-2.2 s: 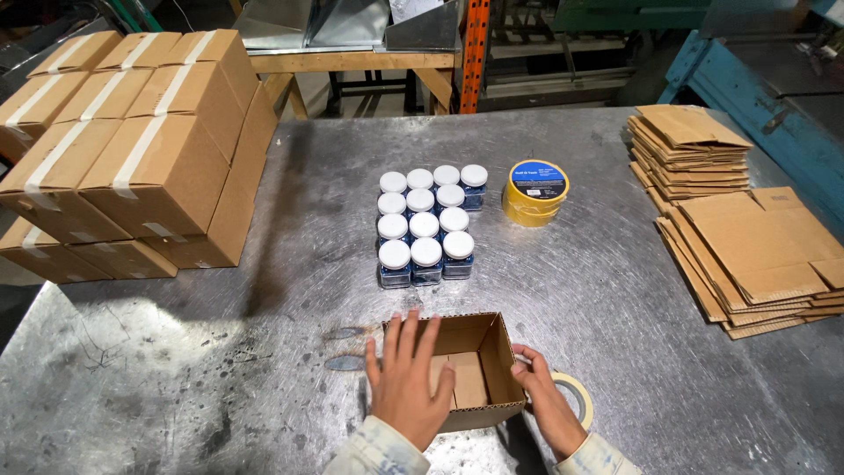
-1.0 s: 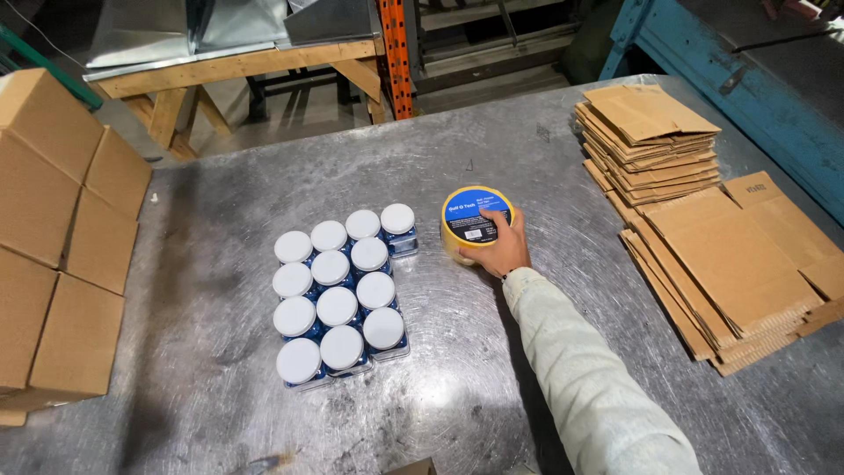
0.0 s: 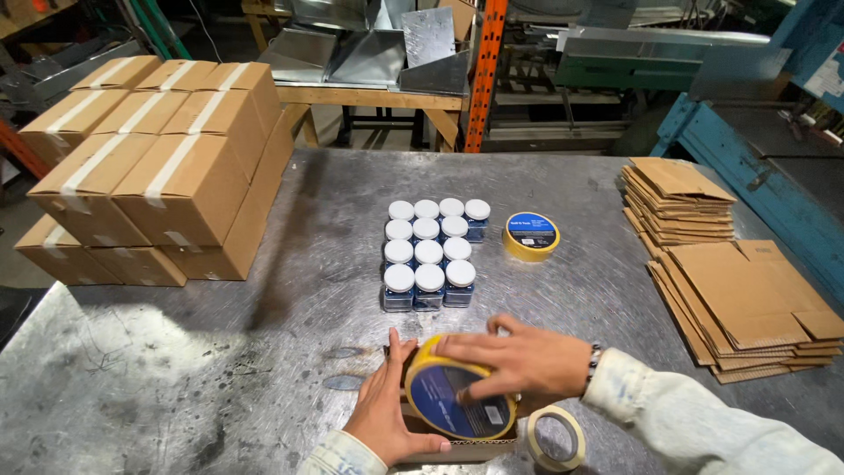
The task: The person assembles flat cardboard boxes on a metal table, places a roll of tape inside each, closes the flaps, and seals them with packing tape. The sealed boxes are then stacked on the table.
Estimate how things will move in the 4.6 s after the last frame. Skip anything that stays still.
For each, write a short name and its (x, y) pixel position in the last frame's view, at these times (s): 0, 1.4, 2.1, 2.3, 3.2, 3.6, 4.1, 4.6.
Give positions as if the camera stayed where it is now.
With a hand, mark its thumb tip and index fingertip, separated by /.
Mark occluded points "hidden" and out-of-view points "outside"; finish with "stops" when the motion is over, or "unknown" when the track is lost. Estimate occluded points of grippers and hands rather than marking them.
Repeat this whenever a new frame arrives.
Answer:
yellow tape roll with blue label: (460, 391) (440, 402) hidden hidden hidden hidden hidden hidden
cream masking tape roll: (555, 438) (555, 438) (555, 438) (555, 438) (554, 435) (562, 425) (459, 390) (456, 375)
left hand: (453, 452)/(393, 332) (395, 390)/(371, 336) (392, 398)/(402, 395) (391, 405)/(403, 385) (454, 418)/(453, 382) (432, 406)/(451, 389) (436, 402)/(432, 397) (418, 407)/(410, 371)
right hand: (499, 412)/(462, 394) (526, 440)/(516, 385) (486, 424)/(495, 407) (478, 413)/(503, 380) (559, 436)/(588, 437) (581, 427)/(581, 420) (482, 404)/(486, 385) (472, 403)/(484, 362)

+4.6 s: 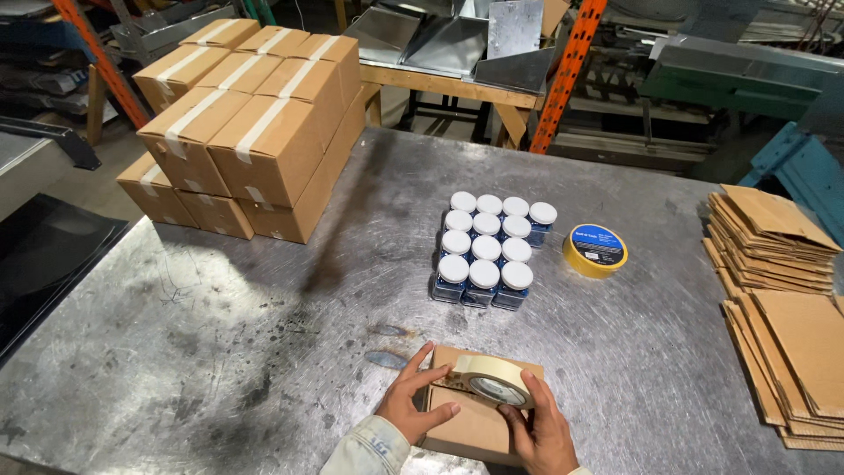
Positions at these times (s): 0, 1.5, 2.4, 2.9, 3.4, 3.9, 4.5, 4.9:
cream masking tape roll: (494, 381) (476, 382) (487, 391) (481, 395) (479, 393) (477, 390) (548, 391) (586, 408)
left hand: (455, 406)/(451, 369) (418, 369)/(417, 376) (417, 375)/(419, 381) (422, 380)/(420, 390) (425, 378)/(422, 386) (456, 442)/(461, 349) (464, 418)/(464, 378) (465, 405)/(460, 383)
right hand: (509, 414)/(528, 375) (498, 404)/(508, 364) (502, 403)/(514, 362) (496, 399)/(495, 389) (498, 397)/(498, 387) (500, 395)/(500, 384) (549, 397)/(557, 400) (554, 399)/(567, 407)

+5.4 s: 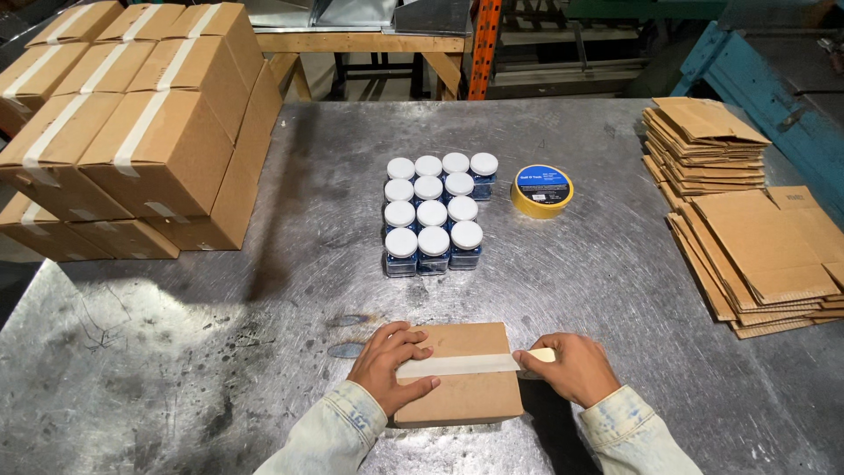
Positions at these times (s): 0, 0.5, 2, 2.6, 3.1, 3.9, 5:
small brown cardboard box: (455, 373) (460, 373) (436, 375) (437, 374) (437, 379) (461, 371) (450, 373)
cream masking tape roll: (547, 360) (545, 363) (538, 370) (542, 376) (555, 391) stops
left hand: (437, 382)/(429, 355) (465, 382)/(463, 352) (515, 365)/(502, 360) (499, 345)/(501, 338) (508, 369)/(507, 357) (478, 336)/(477, 306) (396, 357)/(387, 329)
right hand: (516, 354)/(530, 362) (513, 355)/(524, 366) (517, 366)/(515, 363) (523, 362)/(518, 362) (557, 374)/(556, 372) (563, 361)/(566, 343) (509, 355)/(504, 329)

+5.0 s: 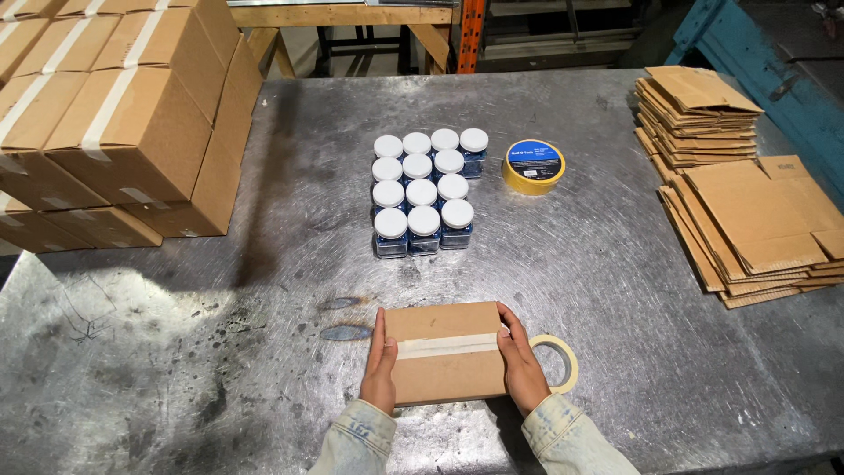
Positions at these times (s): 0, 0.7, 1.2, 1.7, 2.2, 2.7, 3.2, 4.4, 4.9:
small brown cardboard box: (444, 351) (446, 345) (458, 322) (385, 371) outside outside outside outside outside
left hand: (389, 337)/(379, 310) (382, 331)/(378, 309) (380, 298)/(412, 285) (266, 446)/(279, 393) outside outside outside outside outside
right hand: (502, 331)/(497, 306) (514, 334)/(497, 316) (544, 299)/(494, 293) (446, 336)/(411, 329) outside/(204, 462) outside outside outside outside

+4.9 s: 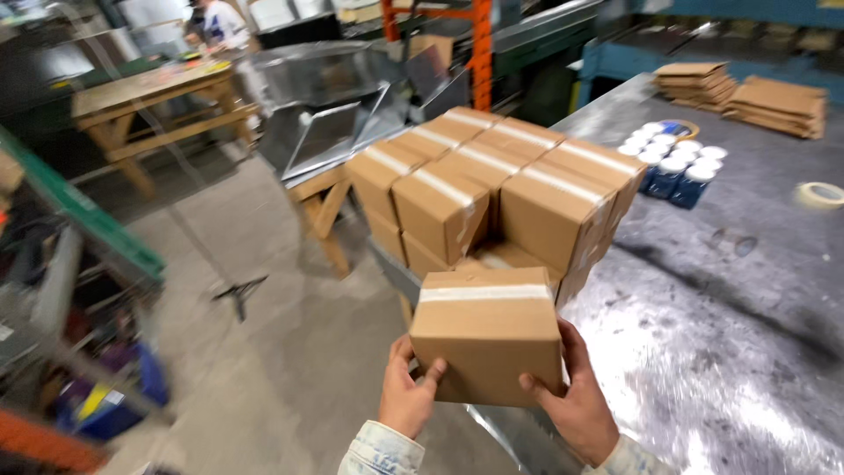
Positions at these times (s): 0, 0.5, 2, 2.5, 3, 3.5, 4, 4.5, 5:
small brown cardboard box: (487, 335) (521, 263) (521, 250) stops
left hand: (442, 360)/(432, 334) (464, 274)/(476, 234) (573, 289)/(597, 276) outside outside outside outside outside outside
right hand: (525, 375)/(554, 319) (521, 312)/(582, 286) (615, 329)/(631, 315) outside unknown

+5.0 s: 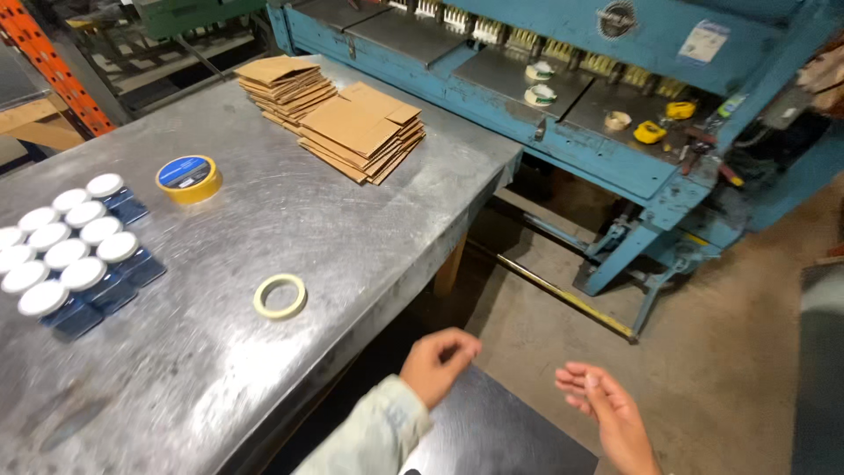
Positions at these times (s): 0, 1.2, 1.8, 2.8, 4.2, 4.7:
cardboard box with printed number: (360, 119) (365, 112) (374, 135) (213, 317) (155, 362) (161, 359)
left hand: (473, 346)/(479, 352) (365, 144)/(370, 158) (333, 174)/(341, 184) (211, 424)/(163, 411) (108, 360)/(79, 353) (74, 368)/(83, 365)
right hand: (588, 368)/(563, 366) (448, 144)/(439, 152) (430, 118)/(416, 128) (288, 282)/(259, 255) (159, 323)/(171, 280) (187, 312)/(178, 303)

